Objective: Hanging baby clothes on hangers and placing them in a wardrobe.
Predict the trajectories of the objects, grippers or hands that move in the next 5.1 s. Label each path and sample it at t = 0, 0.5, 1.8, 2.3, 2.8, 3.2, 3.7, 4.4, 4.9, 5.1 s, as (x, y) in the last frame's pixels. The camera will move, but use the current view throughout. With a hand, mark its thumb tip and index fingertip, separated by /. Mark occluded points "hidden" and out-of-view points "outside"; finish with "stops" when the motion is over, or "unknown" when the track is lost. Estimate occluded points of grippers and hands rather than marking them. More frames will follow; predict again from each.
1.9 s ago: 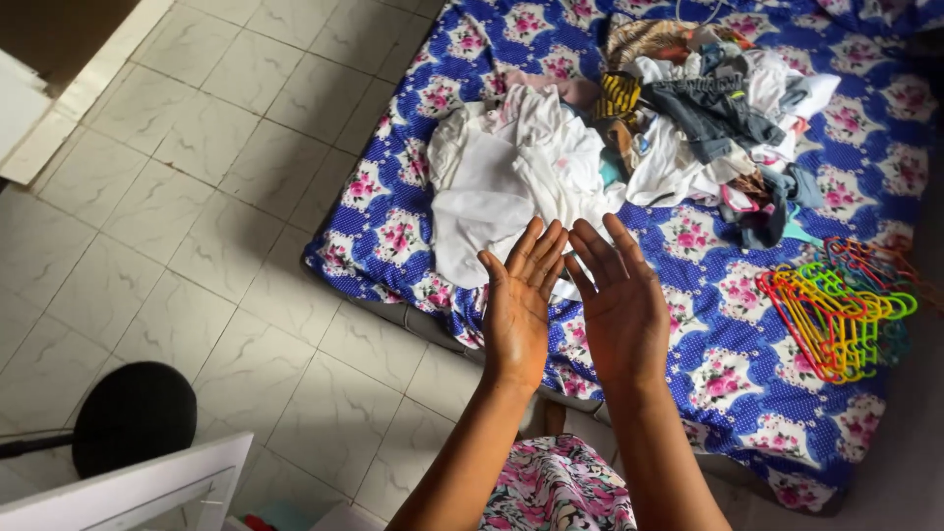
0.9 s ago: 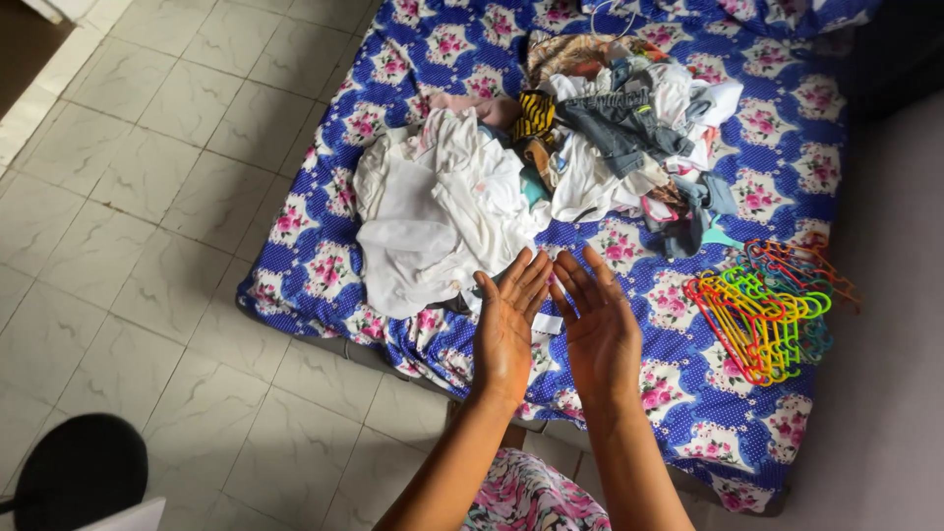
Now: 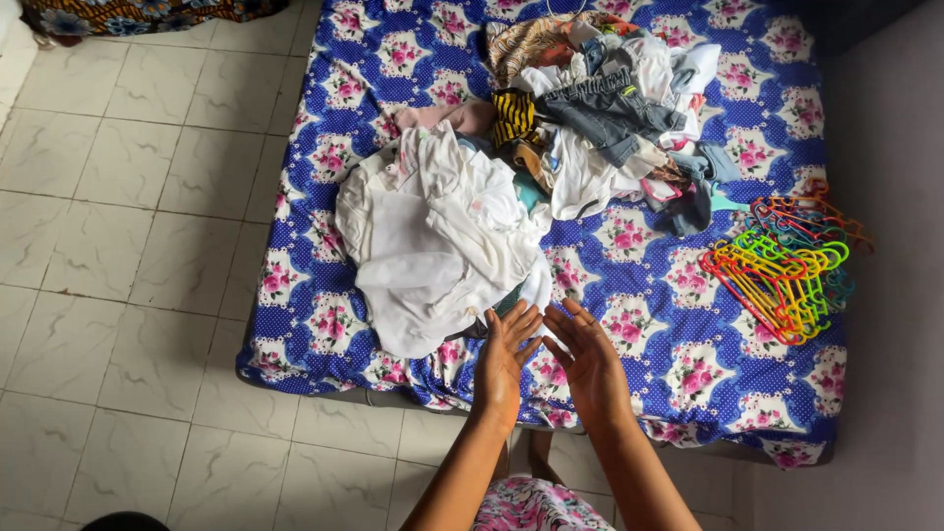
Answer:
white baby leggings: (485, 240) (485, 240) (541, 228) (555, 230) (579, 249) (623, 258) (703, 285) (716, 307) (715, 324) (709, 317)
left hand: (485, 316)/(525, 300) (529, 266)/(524, 265) (520, 214)/(509, 204) (543, 217)/(546, 211) (561, 215)/(560, 210) (615, 225)/(618, 223) (677, 325)/(678, 273) (699, 296)/(700, 264) (689, 276)/(691, 275) (684, 272)/(688, 262)
right hand: (586, 323)/(566, 302) (544, 269)/(533, 261) (576, 223)/(570, 215) (577, 239)/(601, 196) (570, 284)/(615, 267) (616, 275)/(630, 281) (725, 258)/(714, 260) (733, 302)/(725, 274) (717, 303)/(733, 275) (727, 298)/(735, 279)

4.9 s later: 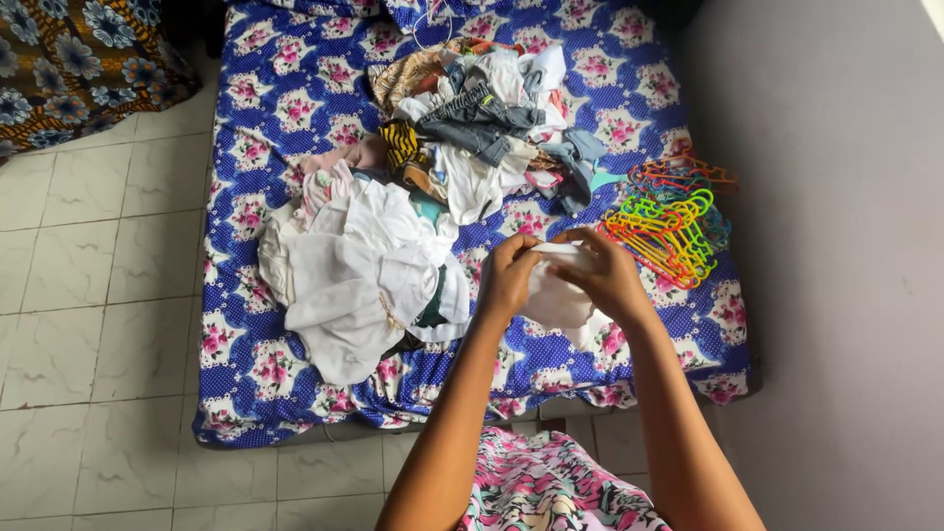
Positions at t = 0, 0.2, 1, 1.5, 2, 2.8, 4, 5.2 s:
left hand: (536, 253)/(541, 251) (533, 251)/(536, 241) (546, 256)/(547, 242) (552, 272)/(542, 265) (576, 280)/(570, 266) (565, 277)/(561, 264) (562, 281)/(554, 274) (527, 273)/(535, 258)
right hand: (552, 270)/(561, 243) (571, 263)/(575, 246) (571, 269)/(580, 238) (578, 273)/(579, 241) (569, 282)/(574, 266) (578, 268)/(593, 254) (568, 267)/(583, 251) (559, 265)/(558, 245)

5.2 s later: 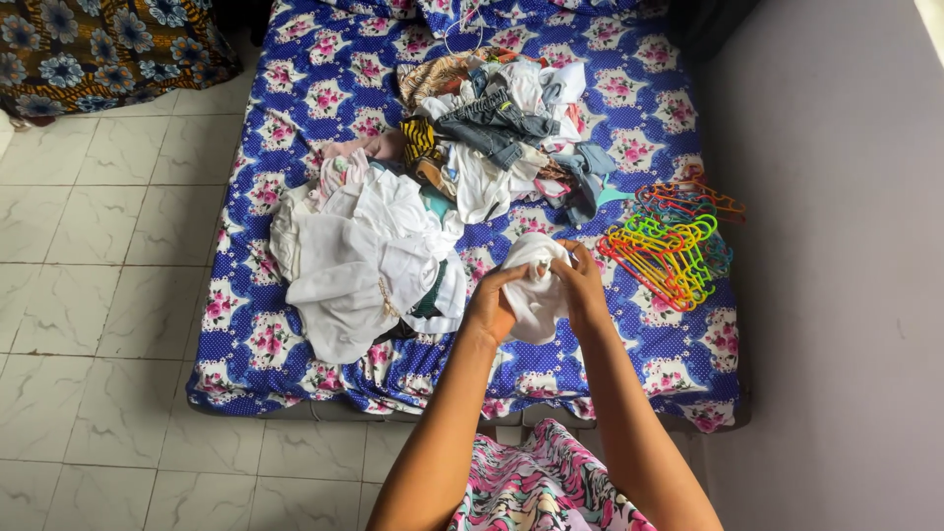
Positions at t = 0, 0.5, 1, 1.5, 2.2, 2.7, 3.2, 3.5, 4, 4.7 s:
white baby leggings: (535, 286) (527, 286) (520, 273) (514, 271) (532, 272) (549, 271) (555, 286) (541, 293) (548, 290) (558, 294)
left hand: (521, 266)/(531, 254) (507, 245)/(529, 249) (488, 252)/(497, 254) (467, 260)/(471, 259) (529, 280)/(528, 260) (488, 264)/(489, 279) (509, 248)/(522, 246) (534, 245)/(545, 249) (531, 266)/(528, 261) (569, 296)/(562, 276)
right hand: (553, 262)/(555, 244) (545, 258)/(558, 254) (601, 230)/(596, 232) (676, 223)/(661, 231) (550, 270)/(545, 241) (603, 254)/(587, 239) (588, 286)/(589, 266) (553, 280)/(559, 253) (581, 263)/(573, 254) (573, 280)/(584, 263)

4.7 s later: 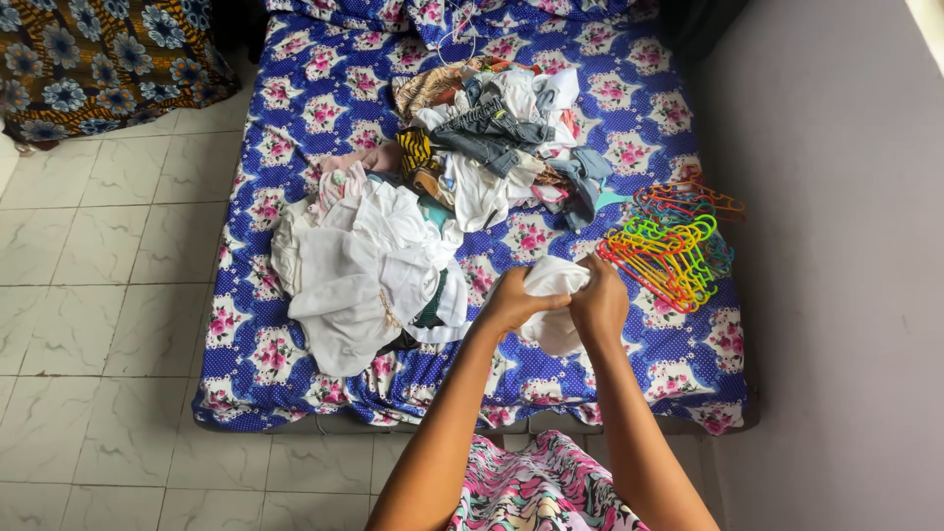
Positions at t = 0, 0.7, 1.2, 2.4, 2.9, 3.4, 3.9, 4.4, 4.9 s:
white baby leggings: (555, 299) (551, 289) (558, 284) (541, 295) (557, 289) (539, 307) (524, 297) (522, 298) (521, 286)
left hand: (566, 301)/(558, 281) (537, 284)/(526, 251) (548, 280)/(542, 266) (514, 277)/(513, 258) (544, 294)/(542, 283) (514, 280)/(524, 273) (501, 267)/(515, 263) (508, 271)/(518, 268) (483, 270)/(498, 270)
right hand: (570, 285)/(580, 268) (564, 286)/(569, 264) (571, 279)/(580, 263) (546, 290)/(553, 258) (561, 280)/(576, 267) (544, 298)/(551, 269) (543, 279)/(545, 282) (547, 275)/(548, 284) (612, 240)/(600, 244)

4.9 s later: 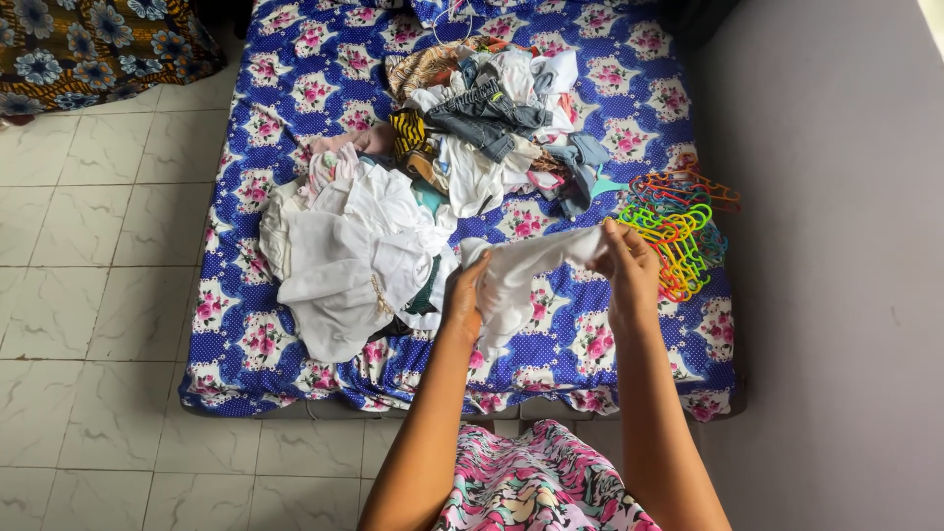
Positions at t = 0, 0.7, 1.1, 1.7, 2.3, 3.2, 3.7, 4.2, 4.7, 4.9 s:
white baby leggings: (519, 271) (521, 265) (517, 270) (536, 273) (528, 304) (528, 285) (534, 291) (551, 266) (526, 259) (530, 259)
left hand: (480, 255)/(495, 255) (469, 230)/(503, 224) (475, 238)/(501, 234) (465, 265)/(462, 263) (514, 235)/(539, 254) (510, 234)/(521, 235) (526, 260)/(527, 228) (508, 231)/(510, 229) (483, 216)/(461, 221) (481, 221)/(498, 235)
right hand: (613, 225)/(601, 230) (569, 250)/(590, 221) (568, 256)/(561, 262) (552, 243)/(551, 232) (538, 278)/(527, 261) (538, 262)/(545, 258) (541, 256)/(539, 243) (600, 266)/(596, 226) (578, 251)/(579, 235) (562, 263)/(565, 246)

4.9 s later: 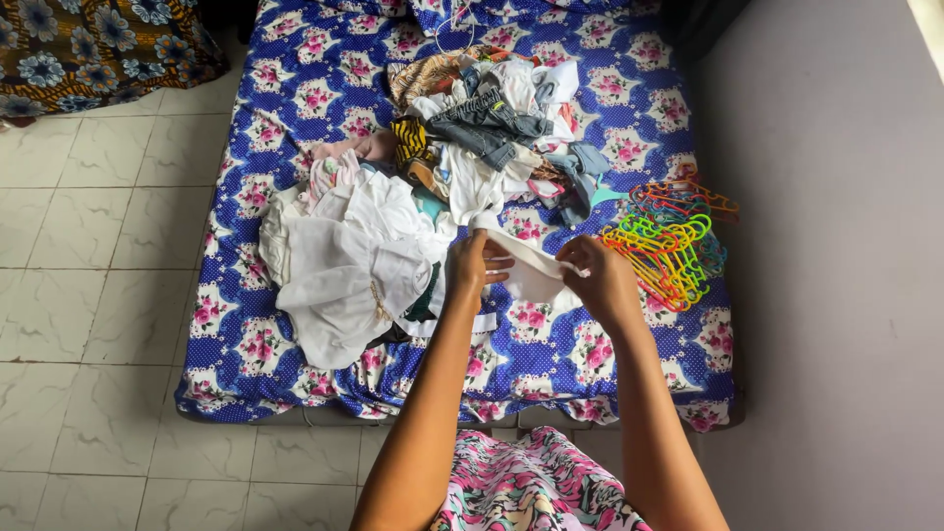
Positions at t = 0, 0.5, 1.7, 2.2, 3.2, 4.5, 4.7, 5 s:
white baby leggings: (529, 268) (527, 257) (549, 284) (546, 299) (517, 284) (508, 278) (512, 279) (516, 287)
left hand: (481, 229)/(498, 243) (481, 235)/(504, 238) (499, 246)/(515, 249) (545, 281)/(557, 273) (527, 238)/(539, 246) (491, 254)/(510, 256) (495, 254)/(504, 253) (534, 269)/(541, 286)
right hand: (561, 272)/(565, 256) (571, 268)/(545, 238) (561, 249)/(574, 232) (565, 253)/(550, 230) (528, 260)/(532, 253) (533, 247)/(548, 230) (539, 256)/(546, 265) (554, 263)/(558, 256)

